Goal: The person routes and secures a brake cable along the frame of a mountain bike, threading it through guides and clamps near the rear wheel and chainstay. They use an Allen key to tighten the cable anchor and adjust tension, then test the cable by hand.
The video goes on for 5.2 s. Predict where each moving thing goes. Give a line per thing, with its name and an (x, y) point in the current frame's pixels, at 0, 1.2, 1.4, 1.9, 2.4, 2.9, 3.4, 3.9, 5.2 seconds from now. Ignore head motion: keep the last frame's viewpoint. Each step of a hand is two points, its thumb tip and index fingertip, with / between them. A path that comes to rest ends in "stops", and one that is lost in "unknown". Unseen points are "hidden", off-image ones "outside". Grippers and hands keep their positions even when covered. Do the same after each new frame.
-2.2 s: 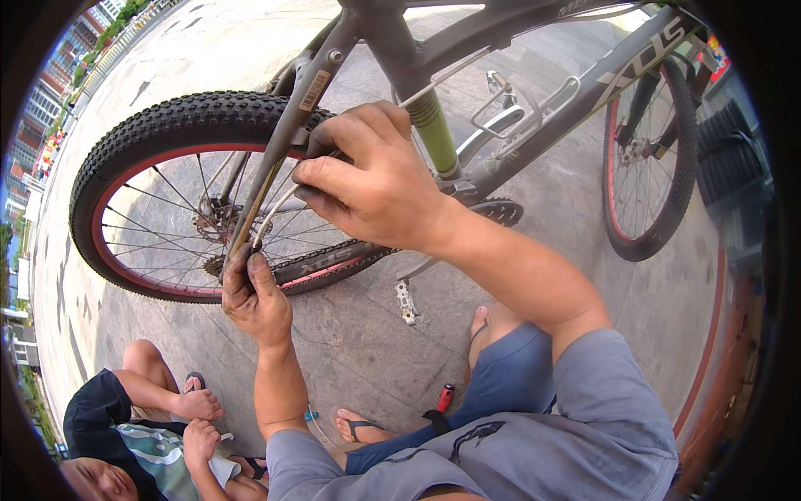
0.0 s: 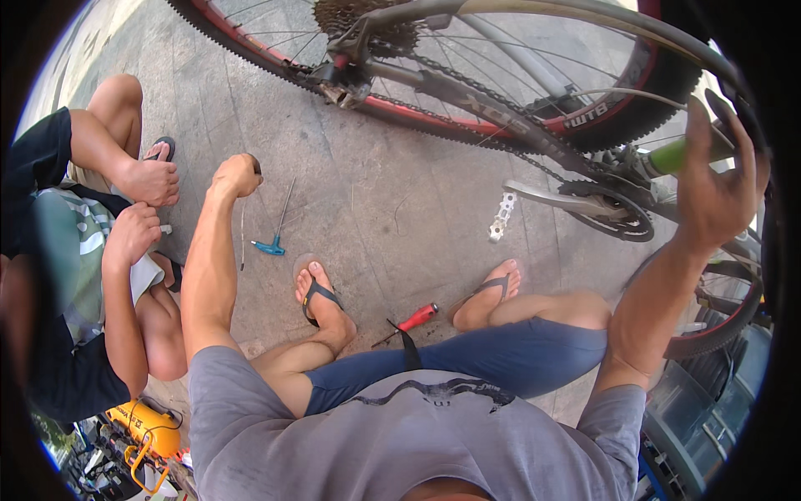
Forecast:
short white cable housing piece: (243, 232) (666, 88) (679, 89) (696, 85) (691, 78) (698, 81) (695, 97) (733, 122) (745, 134)
left hand: (260, 179)/(257, 176) (667, 110)/(661, 74) (682, 96)/(685, 79) (684, 65)/(686, 59) (675, 64)/(681, 52) (661, 51)/(679, 49) (643, 44)/(667, 48) (684, 67)/(694, 69) (651, 49)/(661, 50)
right hand: (705, 114)/(727, 112) (749, 193)/(744, 181) (750, 196)/(746, 187) (754, 192)/(749, 180) (753, 184)/(749, 169) (751, 177)/(743, 165) (749, 170)/(743, 163) (754, 190)/(749, 187) (747, 170)/(737, 159)

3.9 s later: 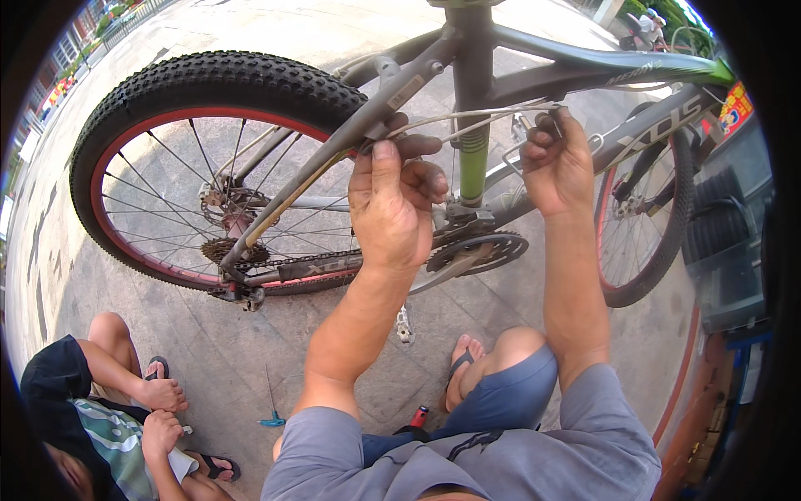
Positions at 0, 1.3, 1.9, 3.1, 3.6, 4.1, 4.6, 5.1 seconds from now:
long white cable housing with inner wire: (448, 138) (448, 138) (448, 138) (448, 138) (448, 138) (412, 151) (410, 153) (405, 134)
short white cable housing piece: (451, 116) (442, 110) (454, 100) (474, 107) (457, 183) (340, 392) (360, 399) (360, 399)
left hand: (377, 142)/(398, 122) (353, 159)/(375, 136) (365, 144)/(381, 123) (387, 142)/(407, 119) (347, 173)/(376, 158) (364, 371)/(362, 370) (325, 285)/(315, 255) (247, 255)/(246, 250)
right hand: (564, 109)/(558, 114) (539, 106)/(531, 108) (561, 107)/(547, 104) (574, 103)/(566, 107) (583, 117)/(568, 119) (383, 212)/(384, 195) (372, 184)/(365, 192) (395, 139)/(378, 141)

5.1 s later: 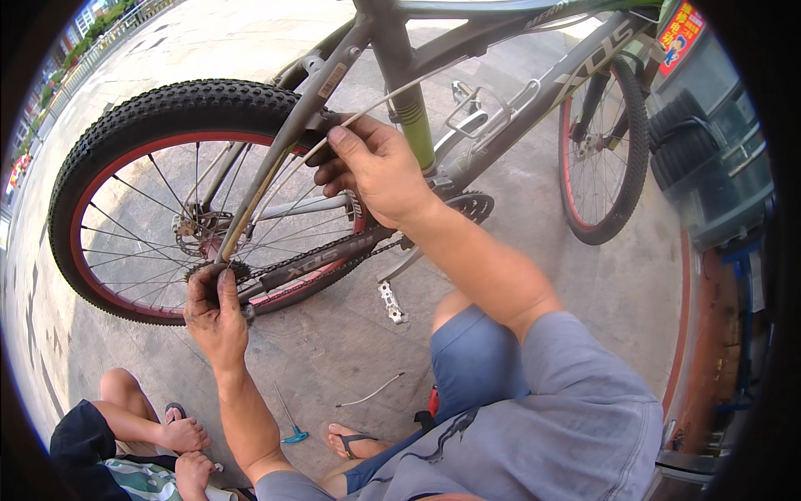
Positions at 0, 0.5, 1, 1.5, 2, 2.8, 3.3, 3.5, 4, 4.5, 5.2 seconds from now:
long white cable housing with inner wire: (344, 124) (337, 109) (312, 137) (311, 150) (308, 167) (330, 143) (342, 123) (351, 115) (353, 104) stops
left hand: (227, 273)/(225, 269) (244, 272)/(240, 282) (265, 277)/(262, 283) (271, 254)/(269, 258) (259, 266)/(258, 268) (273, 236)/(271, 232) (282, 228)/(280, 221) (294, 224)/(289, 215) (283, 224)/(277, 223) (298, 246)/(293, 240) (291, 248)/(280, 242)
right hand: (334, 129)/(320, 135) (339, 112)/(328, 112) (331, 132)/(322, 124) (332, 134)/(327, 119) (329, 137)/(322, 122) (330, 131)/(329, 119) (339, 124)/(328, 110) (346, 119)/(338, 103) (343, 112)/(333, 98) stops

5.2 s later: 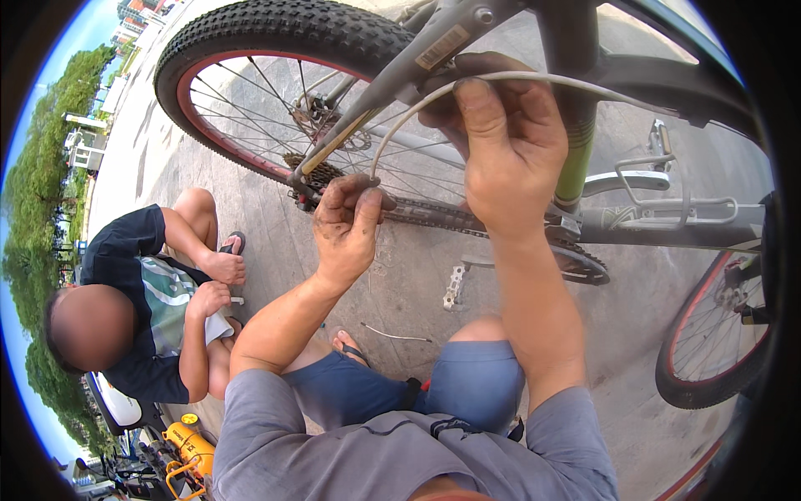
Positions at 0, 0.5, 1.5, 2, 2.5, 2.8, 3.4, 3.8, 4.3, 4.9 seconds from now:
long white cable housing with inner wire: (494, 76) (449, 87) (429, 76) (420, 57) (454, 83) (464, 103) (487, 117) (460, 116) (468, 101) (455, 89)
left hand: (373, 193)/(367, 179) (342, 189)/(339, 174) (322, 186)/(322, 171) (320, 189)/(321, 172) (342, 189)/(339, 174) (328, 191)/(325, 176) (345, 193)/(345, 176) (328, 189)/(320, 174) (309, 163)/(308, 150) (332, 172)/(312, 142)
right hand: (460, 89)/(463, 61) (431, 98)/(428, 79) (415, 99)/(413, 78) (414, 99)/(420, 82) (437, 95)/(434, 82) (447, 107)/(445, 93) (415, 166)/(442, 117) (419, 126)/(444, 100) (423, 123)/(422, 100) (418, 104)/(422, 79)

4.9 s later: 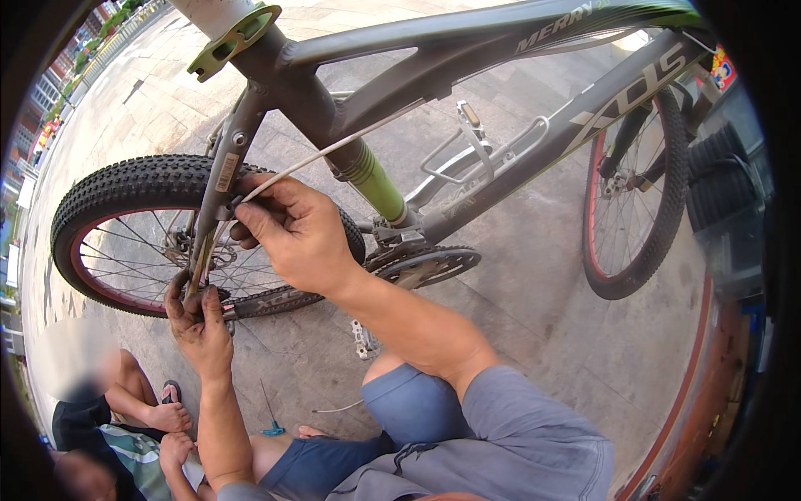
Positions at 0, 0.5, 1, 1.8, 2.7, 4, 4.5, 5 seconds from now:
long white cable housing with inner wire: (269, 183) (283, 177) (270, 181) (288, 218) (376, 167) (259, 181) (227, 218) (260, 200)
left hand: (210, 291)/(185, 273) (210, 284)/(188, 273) (208, 285)/(188, 274) (238, 324)/(230, 311) (241, 247)/(238, 237) (239, 259)/(206, 231) (237, 267)/(200, 240) (231, 264)/(195, 240)
right hand: (239, 213)/(236, 190) (245, 216)/(239, 197) (243, 213)/(238, 198) (250, 299)/(233, 274) (293, 166)/(307, 139) (301, 131)/(287, 117) (275, 116)/(262, 119) (363, 238)/(357, 215)

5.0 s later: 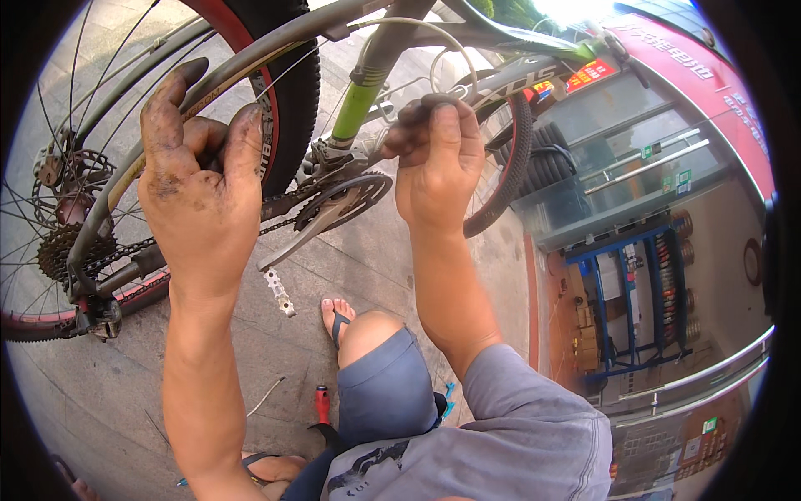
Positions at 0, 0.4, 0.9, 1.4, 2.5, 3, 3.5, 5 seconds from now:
long white cable housing with inner wire: (453, 41) (436, 60) (409, 76) (396, 70) (372, 77) (384, 72) (379, 88) (434, 86)
left hand: (254, 115)/(203, 70) (217, 132)/(209, 131) (206, 124)/(196, 133) (203, 120)/(194, 131) (203, 132)/(195, 146) (203, 136)/(193, 152) (197, 136)/(187, 153) (192, 140)/(180, 160)
right hand: (447, 107)/(433, 94) (430, 112)/(427, 104) (402, 128)/(402, 104) (411, 116)/(397, 73) (370, 120)/(361, 101) (390, 114)/(381, 62) (381, 109)/(381, 96) (440, 125)/(445, 93)

